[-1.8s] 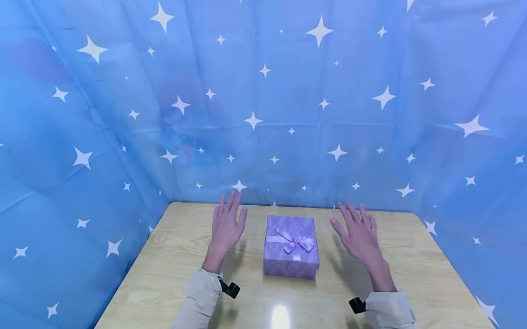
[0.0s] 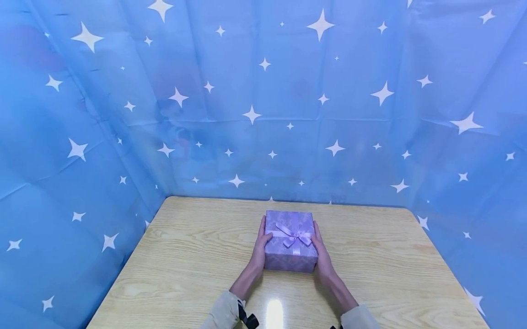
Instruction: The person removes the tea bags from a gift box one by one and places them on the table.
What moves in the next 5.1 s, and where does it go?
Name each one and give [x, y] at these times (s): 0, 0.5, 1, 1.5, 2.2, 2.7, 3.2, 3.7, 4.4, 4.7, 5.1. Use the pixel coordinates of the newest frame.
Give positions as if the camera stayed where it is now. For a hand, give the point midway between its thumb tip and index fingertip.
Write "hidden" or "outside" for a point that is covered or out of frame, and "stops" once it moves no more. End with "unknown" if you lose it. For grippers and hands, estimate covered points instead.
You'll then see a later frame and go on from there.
purple gift box lid with bow: [291, 235] [292, 234] [292, 234] [291, 232] [290, 224] [271, 218] [239, 224] [226, 233] [229, 239] stops
left hand: [274, 225] [274, 224] [275, 223] [274, 221] [272, 213] [253, 208] [223, 216] [213, 226] [216, 228] stops
right hand: [321, 228] [321, 227] [320, 226] [321, 225] [321, 214] [302, 206] [268, 214] [255, 224] [251, 235] [249, 235] [246, 236]

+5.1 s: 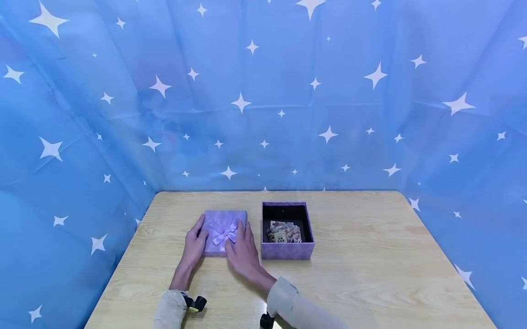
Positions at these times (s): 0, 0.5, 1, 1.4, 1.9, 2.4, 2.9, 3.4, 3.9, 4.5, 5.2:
dark tea bag with cream label: [282, 235] [282, 235] [282, 235] [282, 235] [282, 235] [282, 235] [280, 233] [279, 232] [280, 230] [286, 228] [308, 210]
left hand: [211, 222] [210, 222] [210, 222] [226, 211] [269, 207] stops
right hand: [240, 230] [236, 232] [253, 226] [301, 209] [313, 212] [294, 219] [292, 227] [294, 228] [295, 226] [298, 221] [319, 198]

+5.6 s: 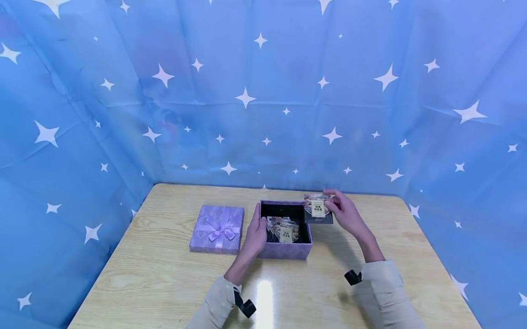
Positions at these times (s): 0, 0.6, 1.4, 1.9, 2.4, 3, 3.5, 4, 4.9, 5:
dark tea bag with cream label: [318, 208] [323, 211] [324, 218] stops
right hand: [330, 199] [335, 201] [336, 209] [336, 210] [337, 208] [307, 205] [285, 227] [290, 227] stops

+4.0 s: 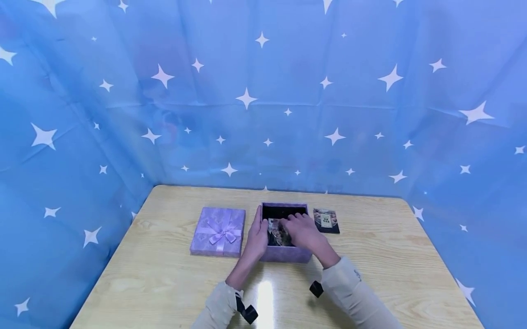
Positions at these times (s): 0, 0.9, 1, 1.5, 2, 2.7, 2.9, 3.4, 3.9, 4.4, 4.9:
dark tea bag with cream label: [282, 235] [283, 235] [283, 235] [283, 235] [285, 233] [291, 225] [298, 220] [323, 216] [342, 215] [353, 217] [355, 221]
right hand: [292, 230] [292, 228] [292, 228] [291, 228] [288, 229] [297, 215] [304, 210] [328, 203] [347, 203] [362, 206] [362, 211]

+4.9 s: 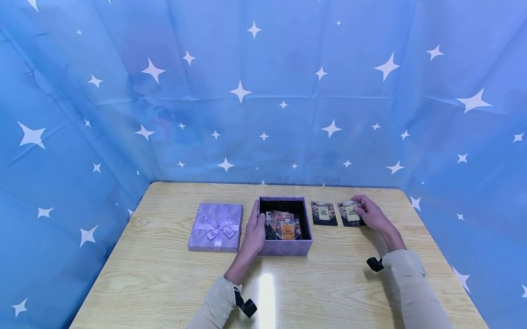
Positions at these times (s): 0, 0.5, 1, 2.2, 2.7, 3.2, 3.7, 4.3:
right hand: [360, 203] [361, 206] [362, 206] [344, 193] [299, 205] [285, 222] [290, 219] [293, 220]

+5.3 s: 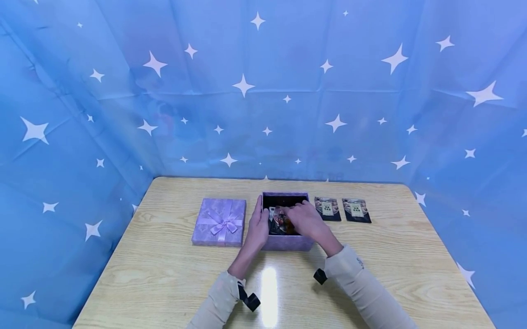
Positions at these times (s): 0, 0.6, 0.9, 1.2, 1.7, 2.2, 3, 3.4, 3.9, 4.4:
dark tea bag with orange label: [285, 225] [285, 225] [285, 225] [284, 225] [283, 225] [281, 222] [285, 214] [287, 213] [297, 207] [312, 207]
right hand: [293, 216] [295, 217] [292, 216] [289, 217] [288, 217] [289, 216] [295, 204] [298, 203] [307, 196] [321, 195]

